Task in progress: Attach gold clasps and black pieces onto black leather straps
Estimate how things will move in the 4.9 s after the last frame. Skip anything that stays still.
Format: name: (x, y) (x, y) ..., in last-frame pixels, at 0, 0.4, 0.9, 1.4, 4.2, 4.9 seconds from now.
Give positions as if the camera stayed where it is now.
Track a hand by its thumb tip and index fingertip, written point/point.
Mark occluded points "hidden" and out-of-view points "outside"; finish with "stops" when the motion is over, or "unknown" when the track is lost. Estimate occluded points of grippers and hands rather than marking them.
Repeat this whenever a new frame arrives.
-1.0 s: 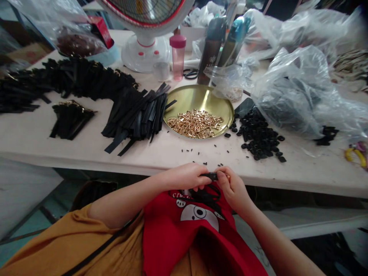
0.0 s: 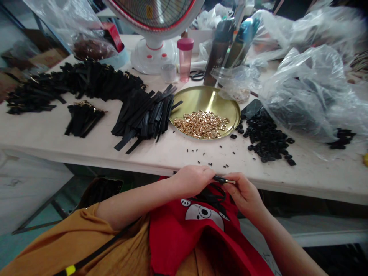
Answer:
black leather strap with gold clasp: (219, 179) (210, 170) (111, 118) (77, 115) hidden hidden
black leather strap: hidden hidden hidden hidden (228, 152) (231, 162)
left hand: (213, 181)/(211, 180) (206, 172)/(205, 168) (111, 118)/(116, 125) (101, 114)/(97, 112) unknown
right hand: (226, 184)/(224, 182) (219, 174)/(216, 170) unknown

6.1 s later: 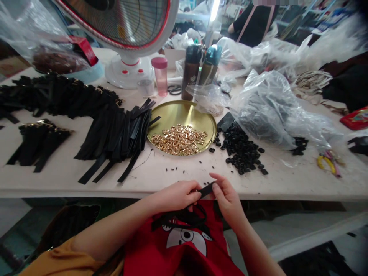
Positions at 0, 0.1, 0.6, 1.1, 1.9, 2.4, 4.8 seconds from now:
black leather strap: (205, 190) (200, 180) (194, 167) (192, 179) (184, 162) (183, 160) (208, 180)
small black loop piece: hidden hidden (208, 153) (200, 174) hidden hidden hidden
left hand: (199, 194)/(202, 198) (197, 186)/(199, 190) (193, 172)/(192, 177) (188, 184)/(187, 192) (179, 166)/(182, 174) (179, 166)/(181, 172) (212, 192)/(202, 195)
right hand: (218, 184)/(214, 174) (218, 175)/(216, 167) (208, 154)/(207, 153) (202, 175)/(199, 169) (202, 149)/(202, 148) (198, 146)/(198, 143) (209, 186)/(204, 184)

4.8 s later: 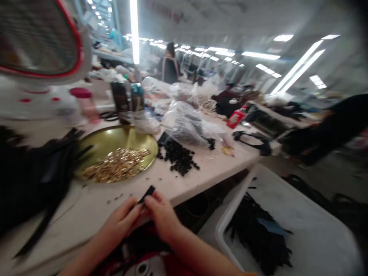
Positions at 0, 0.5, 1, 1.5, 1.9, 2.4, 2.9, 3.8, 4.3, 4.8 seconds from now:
black leather strap: (146, 195) (147, 202) (147, 208) (149, 210) (153, 210) (153, 205) (142, 191) (133, 203) (135, 201) (135, 199)
gold clasp: hidden (141, 210) (139, 212) (142, 217) (144, 218) (145, 207) hidden hidden hidden hidden
small black loop piece: hidden hidden hidden hidden hidden hidden (161, 159) (141, 195) stops
left hand: (150, 204)/(145, 212) (141, 213)/(141, 224) (140, 215)/(139, 225) (143, 222)/(144, 228) (146, 222)/(146, 229) (149, 210)/(143, 219) (140, 195)/(143, 202) (132, 206)/(134, 214) (134, 203)/(137, 211) (134, 203)/(136, 210)
right hand: (146, 200)/(144, 201) (144, 208)/(146, 209) (144, 215)/(146, 213) (146, 214)/(149, 215) (149, 214)/(152, 216) (150, 208)/(151, 209) (162, 163)/(162, 162) (144, 191)/(140, 193) (146, 192)/(145, 194) (144, 194)/(146, 193)

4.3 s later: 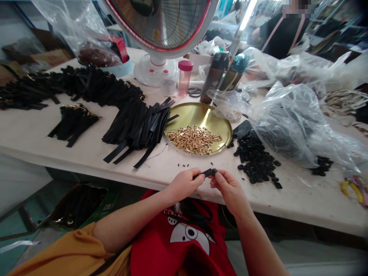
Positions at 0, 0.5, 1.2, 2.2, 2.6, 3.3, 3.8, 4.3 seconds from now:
black leather strap: (204, 174) (204, 173) (206, 179) (201, 181) (201, 185) (205, 195) (204, 191) (202, 192)
gold clasp: hidden hidden hidden (209, 179) (214, 179) (219, 194) stops
small black loop piece: (213, 172) (212, 172) (211, 178) (206, 185) hidden hidden hidden hidden
left hand: (204, 177)/(202, 184) (203, 176)/(201, 182) (207, 181)/(207, 187) (202, 182)/(201, 181) (204, 192)/(207, 186) (201, 197)/(204, 194) (203, 196)/(204, 197) (200, 194)/(193, 203)
right hand: (217, 174)/(213, 174) (215, 174)/(214, 173) (215, 177)/(213, 173) (208, 182)/(205, 184) (209, 180)/(215, 185) (207, 193)/(209, 195) (209, 190)/(208, 188) (207, 189)/(207, 191)

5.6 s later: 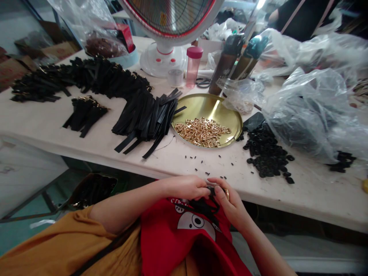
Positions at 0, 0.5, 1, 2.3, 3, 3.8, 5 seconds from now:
black leather strap: (211, 189) (213, 184) (203, 166) (193, 157) stops
black leather strap: hidden hidden hidden (200, 176) (201, 180) (216, 168) (217, 177)
gold clasp: (227, 193) hidden hidden hidden hidden (218, 161) (218, 161)
small black loop piece: hidden hidden hidden (261, 148) (235, 160) (226, 168) hidden
left hand: (209, 195)/(205, 202) (212, 188)/(207, 197) (203, 162)/(195, 163) (214, 169)/(220, 166) (215, 170)/(226, 166) (213, 169)/(212, 174) (217, 178)/(213, 186)
right hand: (216, 188)/(209, 182) (220, 181)/(212, 173) (216, 165)/(216, 164) (259, 148)/(258, 148) (238, 157)/(232, 155) (230, 169)/(228, 165) (219, 178)/(219, 175)

